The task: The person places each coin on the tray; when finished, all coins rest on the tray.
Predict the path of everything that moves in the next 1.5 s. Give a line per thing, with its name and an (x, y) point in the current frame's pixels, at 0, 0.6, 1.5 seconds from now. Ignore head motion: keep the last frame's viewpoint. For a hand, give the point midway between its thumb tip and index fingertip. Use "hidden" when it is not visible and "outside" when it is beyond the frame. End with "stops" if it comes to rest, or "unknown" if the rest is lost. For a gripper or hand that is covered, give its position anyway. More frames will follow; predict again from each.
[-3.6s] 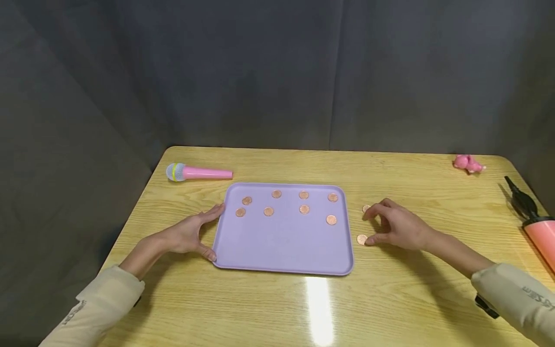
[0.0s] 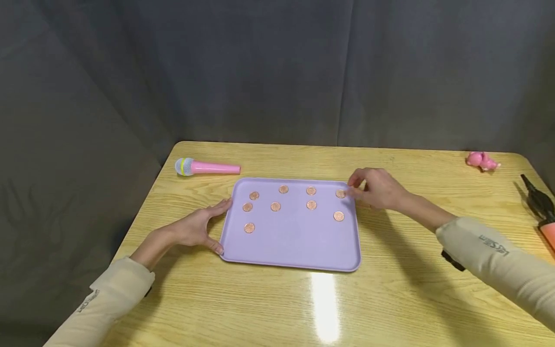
right hand: (344, 191) (367, 209) (368, 200)

